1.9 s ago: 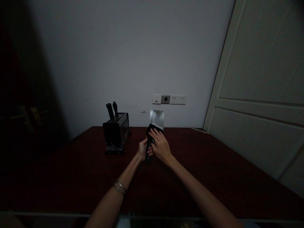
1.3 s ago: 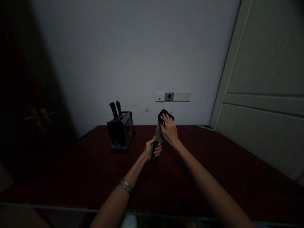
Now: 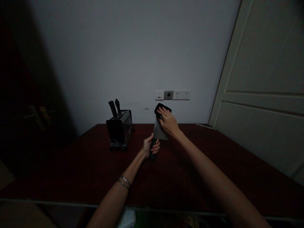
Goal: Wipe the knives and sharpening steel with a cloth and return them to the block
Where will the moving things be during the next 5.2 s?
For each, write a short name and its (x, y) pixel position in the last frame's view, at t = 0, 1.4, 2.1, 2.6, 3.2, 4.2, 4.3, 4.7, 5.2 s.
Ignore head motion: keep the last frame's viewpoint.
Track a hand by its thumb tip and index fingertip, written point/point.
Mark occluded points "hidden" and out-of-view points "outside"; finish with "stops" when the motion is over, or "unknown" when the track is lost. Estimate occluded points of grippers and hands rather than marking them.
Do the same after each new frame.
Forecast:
steel cleaver with black handle: (159, 129) (156, 128) (156, 128) (154, 123) (156, 124) (157, 128) (158, 129) (158, 129) (156, 127)
dark cloth with white tag: (162, 111) (160, 111) (161, 110) (156, 127) (155, 127) (159, 114) (160, 110) (159, 110) (163, 106)
right hand: (159, 119)/(156, 111) (157, 117)/(154, 110) (158, 117)/(155, 110) (155, 137)/(150, 128) (153, 138)/(148, 128) (158, 122)/(153, 114) (157, 118)/(154, 110) (156, 119)/(152, 110) (158, 114)/(156, 107)

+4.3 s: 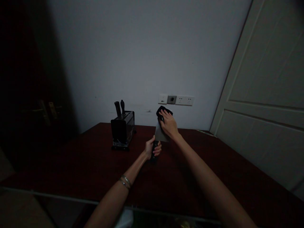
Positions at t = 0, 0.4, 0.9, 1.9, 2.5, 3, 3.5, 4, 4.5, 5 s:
dark cloth with white tag: (164, 113) (162, 114) (166, 110) (162, 130) (162, 124) (163, 126) (161, 135) (171, 113) (161, 135) (162, 129)
right hand: (160, 121)/(158, 113) (159, 122)/(156, 113) (161, 118)/(159, 111) (160, 139)/(156, 131) (160, 131)/(156, 125) (159, 133)/(155, 126) (159, 142)/(155, 134) (166, 117)/(165, 110) (158, 142)/(155, 134) (158, 137)/(155, 129)

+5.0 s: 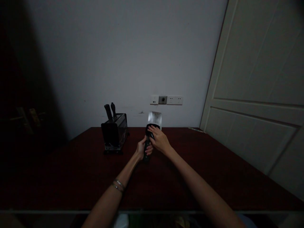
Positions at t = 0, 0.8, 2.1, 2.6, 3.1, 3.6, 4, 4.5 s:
dark cloth with white tag: (152, 130) (152, 120) (155, 151) (155, 152) (155, 152) (155, 152) (155, 152) hidden
left hand: (146, 135)/(148, 145) (147, 135)/(150, 145) (143, 133)/(147, 140) (145, 136)/(149, 140) (153, 144)/(153, 139) (155, 144)/(155, 138) (156, 146)/(155, 139) (157, 146)/(157, 139)
right hand: (150, 138)/(146, 130) (150, 126)/(149, 119) (154, 157)/(156, 152) (156, 144)/(156, 145) (156, 134)/(150, 142) (158, 134)/(150, 139) (155, 134)/(147, 142) (155, 135)/(150, 144)

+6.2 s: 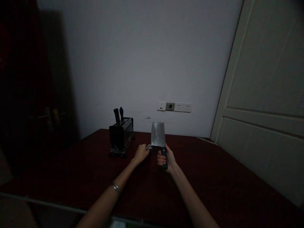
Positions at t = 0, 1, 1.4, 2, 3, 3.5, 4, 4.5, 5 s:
dark cloth with white tag: (148, 148) (155, 129) (161, 133) (156, 127) (158, 126) (158, 133) (156, 131) (158, 133) (160, 134)
left hand: (149, 150)/(150, 149) (158, 134)/(156, 124) (163, 138)/(163, 127) (160, 130)/(157, 121) (163, 130)/(160, 120) (161, 138)/(161, 127) (159, 136)/(158, 126) (160, 139)/(161, 127) (161, 140)/(162, 129)

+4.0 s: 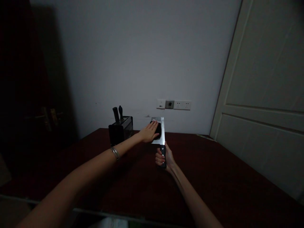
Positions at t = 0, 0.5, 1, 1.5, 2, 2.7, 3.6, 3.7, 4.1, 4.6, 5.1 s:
dark cloth with white tag: (156, 129) (159, 131) (160, 131) (159, 129) (159, 128) (163, 128) (154, 124) (156, 127) (156, 124) (153, 127) (152, 128)
left hand: (159, 134)/(158, 124) (160, 137)/(161, 125) (161, 138)/(162, 127) (162, 135)/(162, 124) (163, 134)/(162, 123) (165, 133)/(166, 122) (159, 128)/(156, 118) (161, 131)/(158, 121) (160, 129)/(157, 120) (156, 132)/(155, 122) (154, 133)/(155, 122)

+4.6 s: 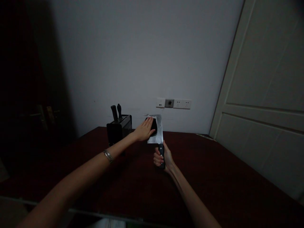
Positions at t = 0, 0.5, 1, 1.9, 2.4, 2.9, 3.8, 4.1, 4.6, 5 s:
steel cleaver with black handle: (157, 137) (157, 136) (158, 135) (157, 134) (157, 134) (156, 134) (162, 131) (164, 132) (160, 131) (160, 131)
dark cloth with white tag: (152, 126) (151, 127) (157, 128) (155, 131) (154, 131) (155, 132) (145, 127) (141, 126) (151, 126) (153, 129)
left hand: (155, 131)/(154, 120) (153, 132)/(154, 121) (155, 133)/(164, 132) (160, 141)/(163, 133) (160, 142)/(162, 134) (161, 142)/(162, 134) (148, 127)/(147, 126) (142, 125)/(141, 124) (152, 127)/(154, 125) (159, 137)/(164, 135)
right hand: (163, 140)/(161, 154) (163, 139)/(162, 153) (164, 139)/(163, 151) (164, 140)/(162, 152) (163, 140)/(161, 153) (164, 140)/(161, 152) (165, 138)/(159, 144) (162, 139)/(159, 144) (155, 144)/(157, 148) (155, 145)/(156, 148)

